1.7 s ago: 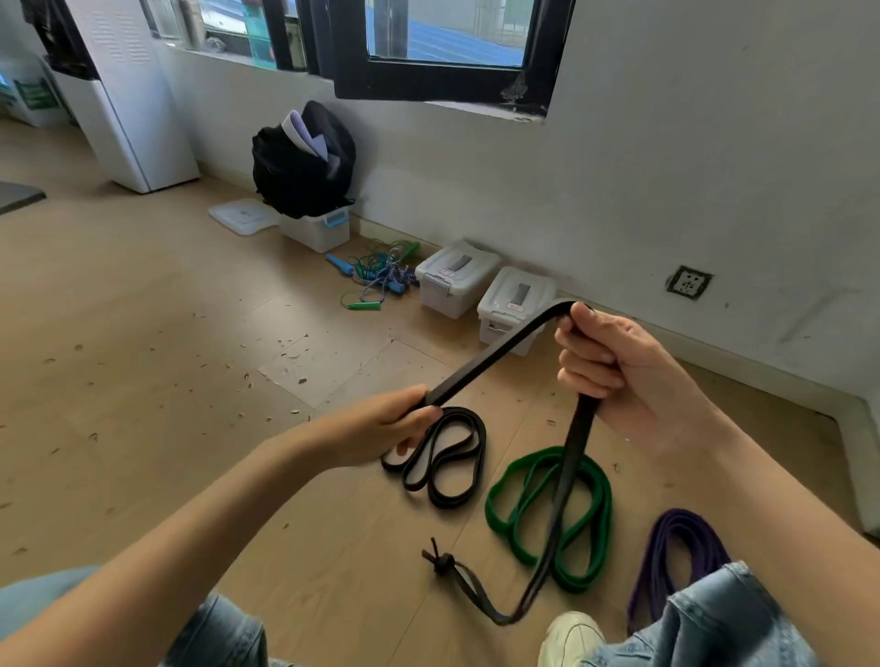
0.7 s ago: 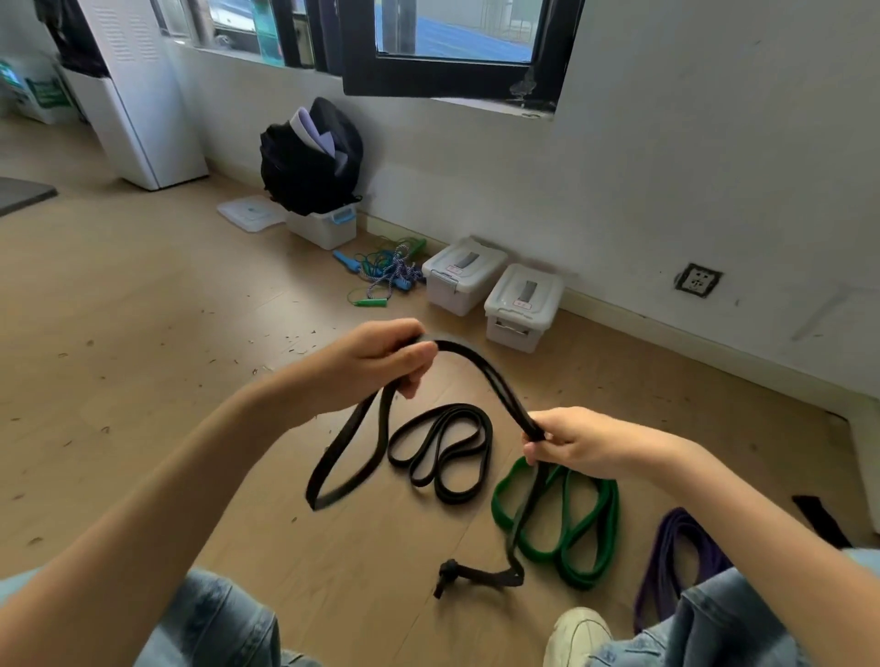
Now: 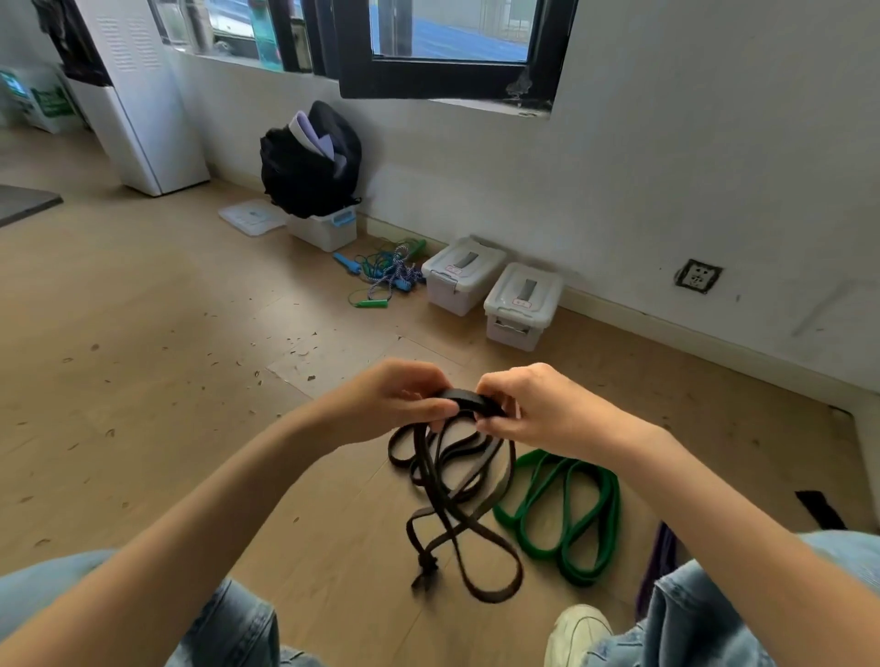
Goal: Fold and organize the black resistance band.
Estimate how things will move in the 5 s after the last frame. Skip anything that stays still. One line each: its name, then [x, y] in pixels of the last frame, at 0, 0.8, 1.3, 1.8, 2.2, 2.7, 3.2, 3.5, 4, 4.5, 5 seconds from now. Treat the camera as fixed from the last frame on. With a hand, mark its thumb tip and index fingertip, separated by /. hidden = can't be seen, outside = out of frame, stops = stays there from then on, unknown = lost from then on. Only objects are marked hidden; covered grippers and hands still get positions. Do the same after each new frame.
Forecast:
knotted black resistance band: [465, 406] [447, 340] [448, 355] [450, 347] [449, 373] [449, 356] [443, 441] [434, 460] [448, 389] [450, 414] [464, 371]
left hand: [456, 408]/[462, 409] [398, 312]/[408, 322] [460, 371]/[462, 373] [456, 360]/[453, 368] [461, 359]/[457, 374] [432, 376]/[442, 356] [445, 381]/[446, 344] [447, 377]/[449, 351] [462, 406]/[475, 413] [476, 415]/[472, 430] [457, 418]/[461, 436]
right hand: [470, 422]/[471, 417] [474, 414]/[472, 402] [469, 398]/[458, 375] [465, 400]/[455, 386] [441, 384]/[441, 362] [458, 379]/[457, 360] [452, 389]/[450, 368] [454, 385]/[446, 364] [501, 310]/[495, 288] [463, 442]/[453, 397] [502, 331]/[498, 356]

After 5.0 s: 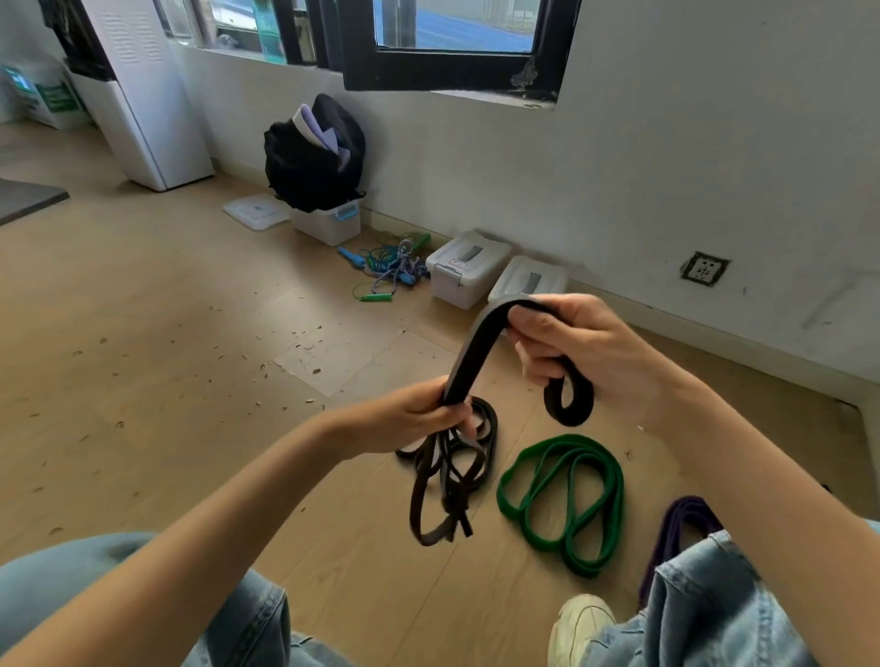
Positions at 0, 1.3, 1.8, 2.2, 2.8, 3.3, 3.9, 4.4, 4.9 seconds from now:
knotted black resistance band: [470, 360] [477, 321] [464, 374] [455, 386] [411, 409] [385, 404] [406, 413] stops
black resistance band: [465, 443] [465, 443] [465, 443] [465, 443] [465, 443] [465, 443] [453, 447] [458, 451] [441, 436]
left hand: [463, 408]/[468, 426] [463, 366]/[465, 372] [497, 404]/[493, 370] [488, 402]/[492, 415] [427, 424]/[420, 433] [389, 410]/[381, 399] [407, 418]/[398, 412] [408, 420]/[400, 401] [403, 423]/[392, 405]
right hand: [509, 320]/[505, 345] [511, 315]/[514, 320] [483, 293]/[472, 294] [468, 293]/[457, 294] [443, 357]/[440, 355] [416, 373]/[419, 371] [459, 389]/[472, 381] [473, 421]/[499, 418] [449, 409]/[475, 398]

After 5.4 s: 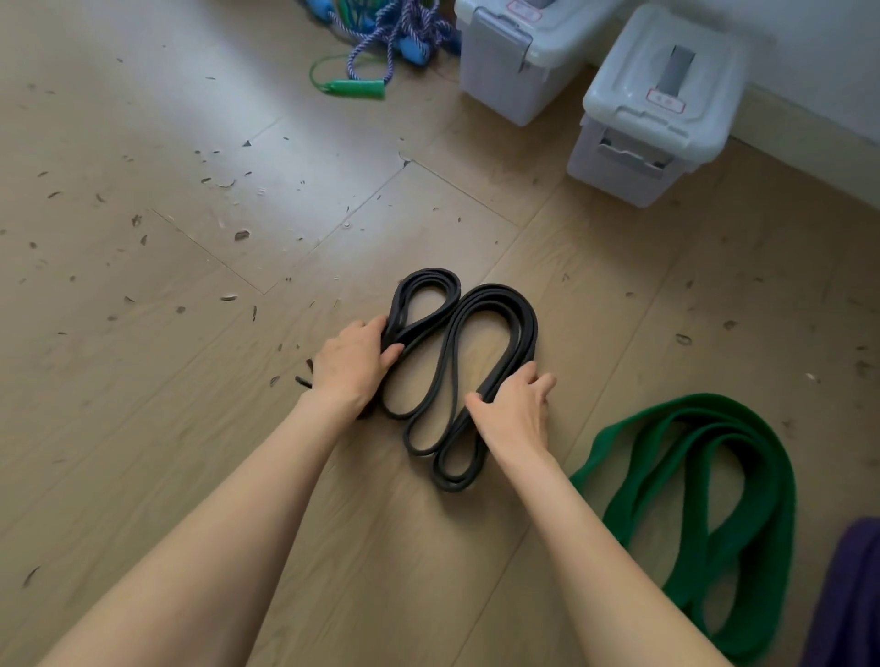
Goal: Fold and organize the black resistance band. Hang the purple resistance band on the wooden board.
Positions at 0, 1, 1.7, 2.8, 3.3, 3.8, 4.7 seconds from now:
knotted black resistance band: [399, 333] [392, 338] [379, 335] [373, 314] stops
black resistance band: [474, 378] [477, 375] [477, 386] [462, 391] stops
purple resistance band: [846, 594] [846, 594] [846, 594] [846, 594] [846, 594] outside outside
left hand: [401, 340]/[387, 317] [374, 347]/[372, 315] [347, 344]/[329, 304] outside outside outside outside
right hand: [474, 391]/[524, 368] [386, 423]/[383, 405] [396, 372]/[391, 319] outside outside outside outside

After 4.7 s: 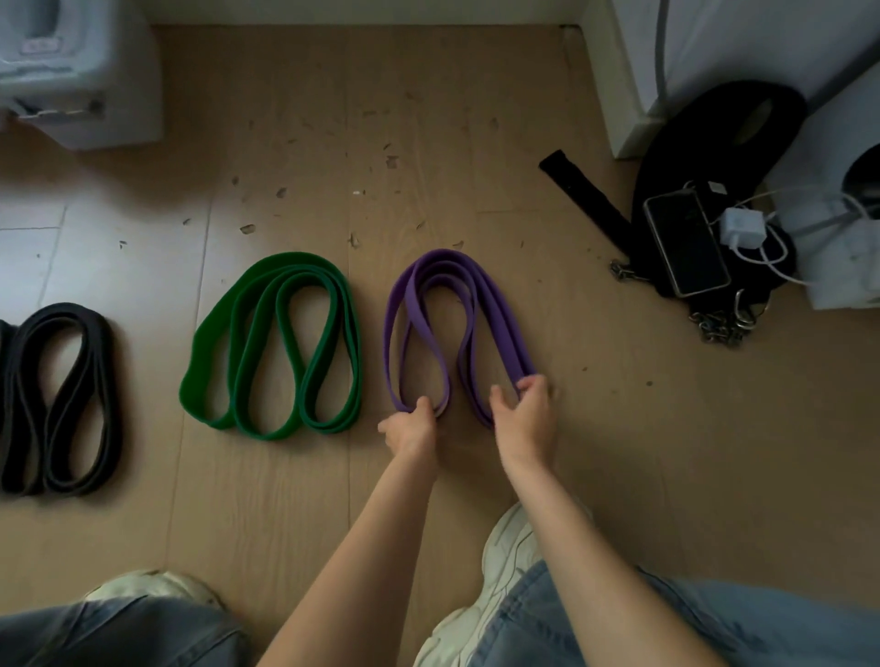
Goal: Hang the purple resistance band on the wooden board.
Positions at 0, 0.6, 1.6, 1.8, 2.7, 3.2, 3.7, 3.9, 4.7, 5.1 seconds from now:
purple resistance band: [457, 330] [452, 329] [377, 342] [358, 268] hidden hidden hidden hidden hidden hidden
left hand: [421, 403]/[404, 425] [421, 380]/[410, 401] unknown

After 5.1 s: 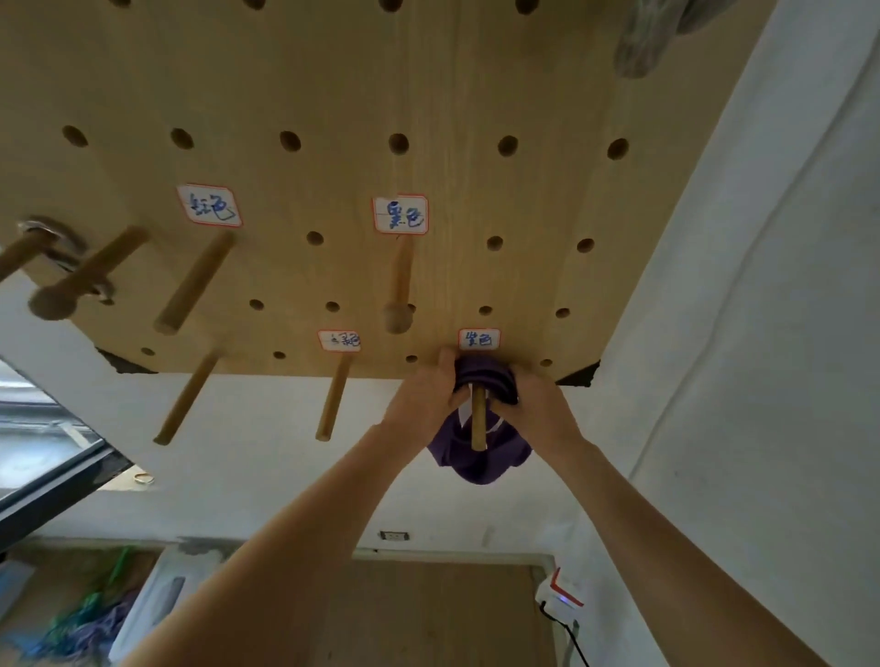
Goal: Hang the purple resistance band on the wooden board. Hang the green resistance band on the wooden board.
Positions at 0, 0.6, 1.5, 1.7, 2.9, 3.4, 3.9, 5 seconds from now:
left hand: [464, 379]/[456, 357] [462, 467]/[451, 448] [452, 435]/[429, 406] [455, 439]/[426, 390] [378, 568]/[383, 542] outside outside outside
right hand: [484, 392]/[493, 384] [461, 467]/[465, 460] [476, 451]/[496, 423] [488, 429]/[506, 386] [474, 544]/[477, 533] outside outside outside

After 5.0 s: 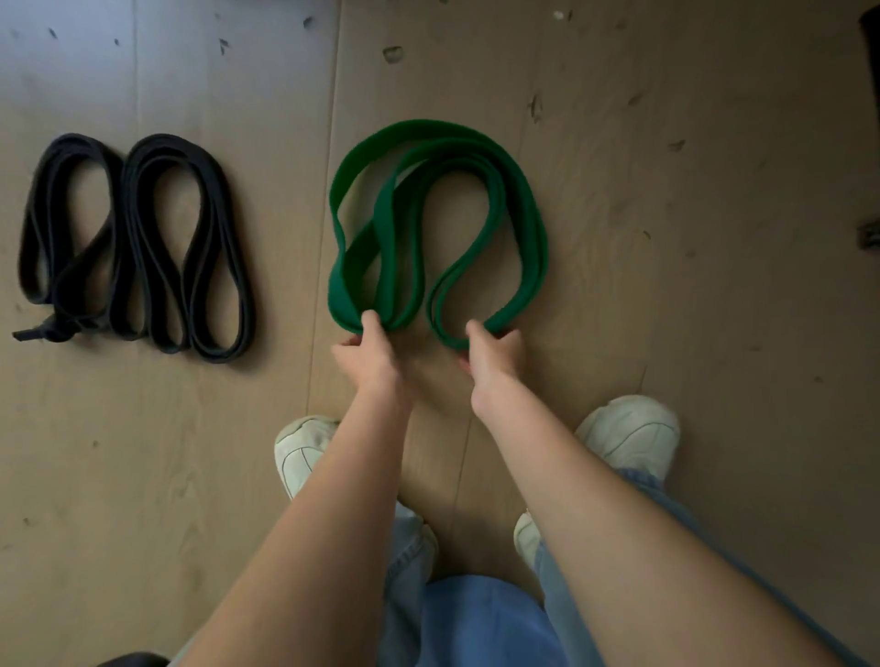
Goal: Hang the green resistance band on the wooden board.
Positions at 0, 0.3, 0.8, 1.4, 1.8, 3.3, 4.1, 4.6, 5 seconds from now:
green resistance band: [433, 227] [439, 189] hidden hidden hidden hidden hidden hidden hidden
left hand: [369, 313]/[372, 333] [317, 261]/[304, 290] unknown
right hand: [466, 327]/[484, 333] [528, 311]/[562, 311] unknown

